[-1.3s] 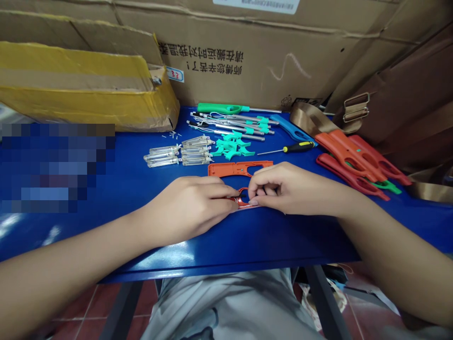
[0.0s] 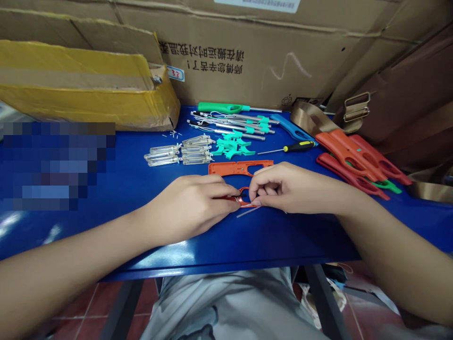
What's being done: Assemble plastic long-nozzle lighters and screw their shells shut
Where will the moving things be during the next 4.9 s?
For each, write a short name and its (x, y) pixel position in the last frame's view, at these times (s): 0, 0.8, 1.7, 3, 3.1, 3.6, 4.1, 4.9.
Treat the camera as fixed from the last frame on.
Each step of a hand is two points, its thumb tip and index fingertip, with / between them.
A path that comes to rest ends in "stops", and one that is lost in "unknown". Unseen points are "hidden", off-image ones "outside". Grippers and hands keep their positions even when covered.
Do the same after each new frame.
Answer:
orange lighter shell half with metal nozzle: (241, 201) (241, 201) (241, 201) (241, 202) (240, 200) (237, 196) (233, 197) (233, 196)
left hand: (234, 209)/(239, 209) (234, 211)/(240, 210) (235, 211)/(240, 210) (233, 207)/(242, 205) (232, 205)/(240, 203) (233, 204)/(238, 199) (233, 204)/(237, 193) (233, 202)/(236, 194)
right hand: (257, 202)/(255, 207) (257, 203)/(256, 207) (259, 202)/(259, 208) (254, 154)/(253, 156) (258, 153)/(257, 156) (265, 191)/(263, 198) (257, 194)/(256, 201) (254, 194)/(255, 202)

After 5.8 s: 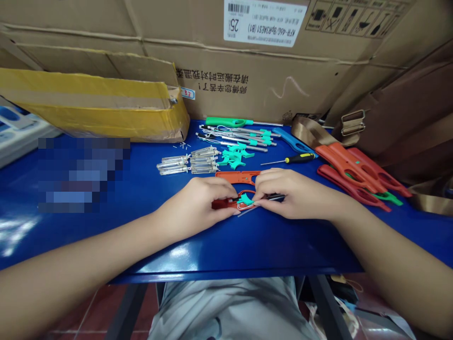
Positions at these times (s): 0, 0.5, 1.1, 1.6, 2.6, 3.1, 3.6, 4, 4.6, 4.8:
left hand: (238, 209)/(241, 203) (238, 210)/(242, 204) (237, 209)/(241, 204) (237, 212)/(239, 204) (238, 210)/(248, 198) (240, 209)/(246, 201) (243, 209)/(247, 198) (237, 210)/(251, 200) (238, 208)/(248, 204) (238, 208)/(250, 200)
right hand: (257, 202)/(259, 209) (257, 201)/(260, 209) (257, 201)/(260, 208) (258, 202)/(258, 208) (260, 203)/(258, 211) (260, 204)/(260, 212) (250, 202)/(252, 204) (256, 195)/(260, 198) (256, 200)/(255, 205) (254, 200)/(255, 201)

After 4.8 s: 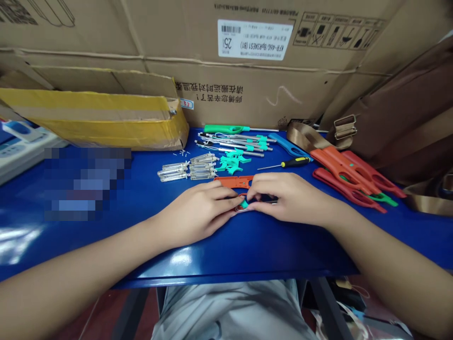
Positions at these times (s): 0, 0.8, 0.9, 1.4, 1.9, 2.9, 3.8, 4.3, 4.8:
clear lighter gas tank: hidden (201, 174) (201, 174) (214, 174) (228, 198) stops
left hand: (236, 211)/(247, 203) (204, 177)/(205, 172) (203, 177)/(207, 173) (219, 178)/(224, 178) (235, 198)/(233, 209) (236, 197)/(228, 214) (237, 201)/(236, 214) stops
right hand: (251, 203)/(252, 204) (257, 209)/(254, 214) (257, 211)/(254, 216) (251, 214)/(253, 212) (243, 203)/(246, 199) (242, 208)/(245, 206) (243, 208)/(243, 210) (242, 208)/(243, 208) (244, 203)/(246, 207)

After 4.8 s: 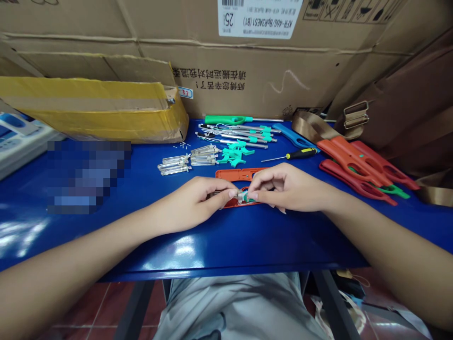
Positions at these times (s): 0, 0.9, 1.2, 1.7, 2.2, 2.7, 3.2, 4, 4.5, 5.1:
clear lighter gas tank: (234, 194) (233, 192) (231, 190) (226, 195) (225, 200) (225, 200) (228, 201) (224, 199) (226, 205) (228, 205)
left hand: (240, 194)/(237, 207) (241, 191)/(235, 207) (241, 189)/(226, 207) (235, 196)/(234, 204) (228, 199)/(230, 202) (227, 199)/(229, 199) (227, 205)/(235, 202) (222, 203)/(223, 202) (224, 212)/(228, 212) (226, 209)/(231, 211)
right hand: (247, 198)/(249, 201) (244, 196)/(248, 199) (243, 196)/(247, 195) (247, 195)/(247, 195) (252, 197)/(251, 200) (253, 201)/(251, 200) (260, 200)/(252, 203) (241, 195)/(239, 191) (240, 197)/(242, 196) (244, 196)/(245, 198)

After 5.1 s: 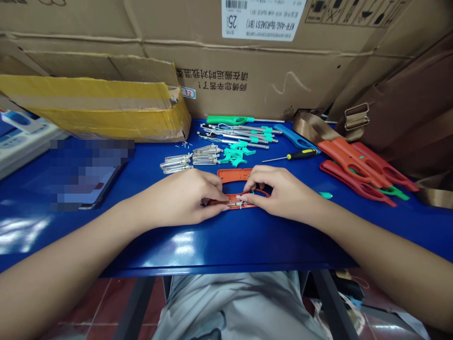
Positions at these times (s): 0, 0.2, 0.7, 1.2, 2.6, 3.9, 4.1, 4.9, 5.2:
orange lighter shell cover half: (241, 175) (241, 175) (242, 174) (242, 175) (243, 171) (241, 192) stops
left hand: (227, 208)/(232, 210) (227, 206)/(233, 207) (222, 207)/(226, 205) (222, 203)/(228, 203) (229, 184)/(236, 173) (229, 203)/(235, 192) stops
right hand: (245, 195)/(246, 197) (244, 192)/(248, 192) (258, 180)/(258, 178) (266, 201)/(261, 187) (269, 178)/(268, 180) (259, 201)/(252, 187) (259, 202)/(252, 189) (259, 203)/(257, 191) (259, 205)/(258, 192)

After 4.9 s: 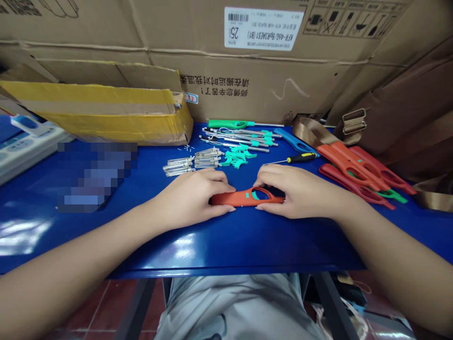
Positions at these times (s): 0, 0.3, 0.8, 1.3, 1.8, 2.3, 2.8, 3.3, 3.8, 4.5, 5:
orange lighter shell half with metal nozzle: (242, 204) (242, 204) (242, 201) (243, 195) (241, 195) (238, 191) (241, 194) (242, 197) (240, 192) (242, 198) (241, 188)
orange lighter shell cover half: (242, 197) (242, 198) (242, 196) (243, 190) (241, 190) (238, 186) (241, 190) (242, 192) (239, 198) (242, 201) (240, 190)
left hand: (230, 208)/(236, 195) (230, 207)/(236, 196) (227, 207)/(231, 197) (227, 199)/(230, 194) (231, 200)/(228, 196) (230, 196)/(225, 196) (233, 199)/(229, 199) (244, 194)/(236, 204) (243, 204)/(249, 193) (243, 209)/(249, 204) (239, 198)/(243, 193)
right hand: (260, 206)/(258, 193) (260, 208)/(259, 194) (262, 203)/(255, 194) (262, 199)/(260, 194) (259, 199)/(261, 194) (262, 195)/(263, 193) (259, 197)/(262, 195) (255, 200)/(258, 194) (255, 204)/(246, 192) (252, 207)/(249, 203) (264, 198)/(277, 200)

